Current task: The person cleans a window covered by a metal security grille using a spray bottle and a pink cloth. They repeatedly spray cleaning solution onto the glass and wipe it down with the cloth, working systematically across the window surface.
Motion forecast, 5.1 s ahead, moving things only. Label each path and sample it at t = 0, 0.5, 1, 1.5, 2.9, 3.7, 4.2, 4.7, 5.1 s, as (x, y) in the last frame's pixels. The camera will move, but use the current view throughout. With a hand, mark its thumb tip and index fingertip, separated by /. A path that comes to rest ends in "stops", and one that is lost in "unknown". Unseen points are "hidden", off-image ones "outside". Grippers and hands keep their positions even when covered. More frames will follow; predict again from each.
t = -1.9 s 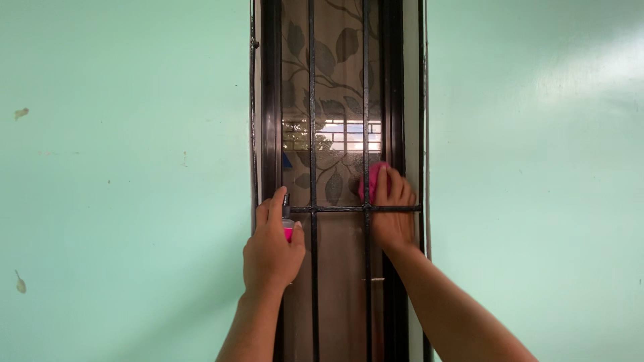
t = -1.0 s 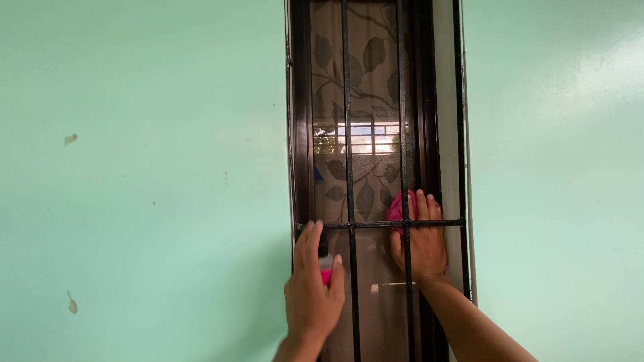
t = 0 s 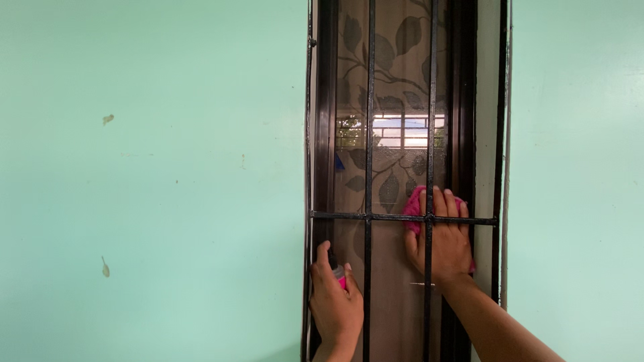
spray bottle with pink label: (340, 278) (339, 278) (339, 279) (340, 280) (341, 281) (349, 249) (343, 252) (355, 254) (345, 187)
pink cloth: (419, 208) (354, 244) (338, 241) (352, 200) (338, 231) (381, 218) (449, 189) (430, 186) (450, 286)
left hand: (346, 265)/(323, 239) (344, 266)/(316, 240) (345, 271)/(316, 242) (346, 272)/(317, 243) (346, 271)/(320, 237) (352, 243)/(337, 208) (351, 245)/(332, 216) (368, 241)/(346, 205) (359, 178)/(335, 131)
right hand: (412, 230)/(426, 191) (353, 276)/(342, 259) (347, 256)/(328, 230) (353, 225)/(347, 191) (349, 264)/(323, 239) (379, 241)/(366, 218) (440, 214)/(452, 175) (421, 203)/(432, 172) (450, 255)/(437, 242)

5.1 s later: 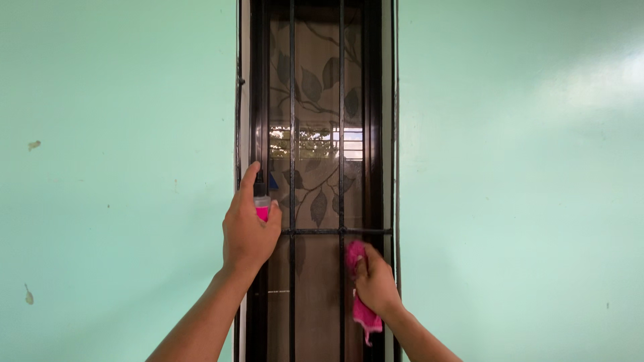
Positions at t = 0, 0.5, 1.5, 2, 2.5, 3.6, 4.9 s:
spray bottle with pink label: (263, 209) (263, 187) (276, 182) stops
pink cloth: (361, 287) (361, 197) (346, 142) (331, 145) (314, 181) (343, 192) (342, 206)
left hand: (274, 201)/(253, 162) (272, 185)/(250, 146) (281, 182)/(269, 145) stops
right hand: (360, 261)/(352, 250) (363, 170)/(369, 151) (339, 132)/(361, 105) (322, 146)/(330, 124) (310, 193)/(307, 174) (340, 173)/(348, 165) (343, 187)/(339, 165)

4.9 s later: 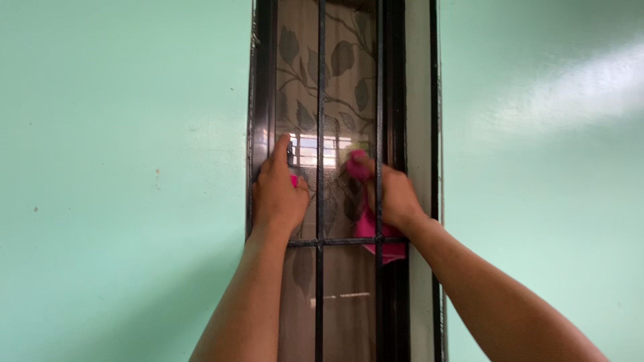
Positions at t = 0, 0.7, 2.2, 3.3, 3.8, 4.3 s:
spray bottle with pink label: (294, 179) (295, 179) (301, 187) (356, 265) (292, 262) (290, 264)
pink cloth: (368, 209) (394, 225) (360, 291) (367, 350) (408, 243) (385, 242)
left hand: (299, 179)/(283, 133) (303, 179)/(291, 130) (310, 175)/(294, 128) (367, 275)/(355, 215) (306, 259)/(287, 204) (307, 261)/(288, 208)
right hand: (372, 186)/(363, 160) (404, 243)/(395, 208) (374, 269)/(369, 263) (377, 332)/(376, 318) (373, 241)/(400, 204) (383, 244)/(381, 231)

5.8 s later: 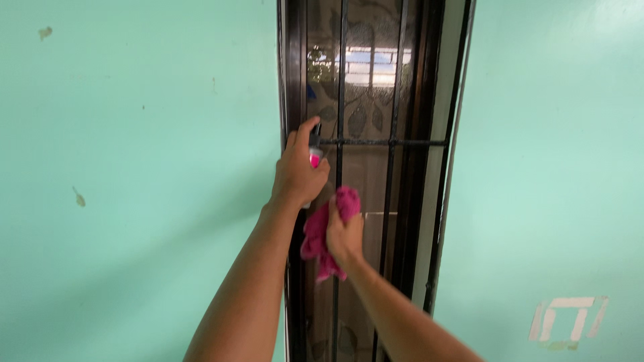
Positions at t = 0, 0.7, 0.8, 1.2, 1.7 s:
pink cloth: (325, 233) (331, 259) (332, 233) (334, 233) (333, 197)
right hand: (333, 200)/(327, 214) (352, 215)/(342, 227) (355, 190)/(342, 204) (351, 196)/(334, 212) (347, 156)/(334, 166)

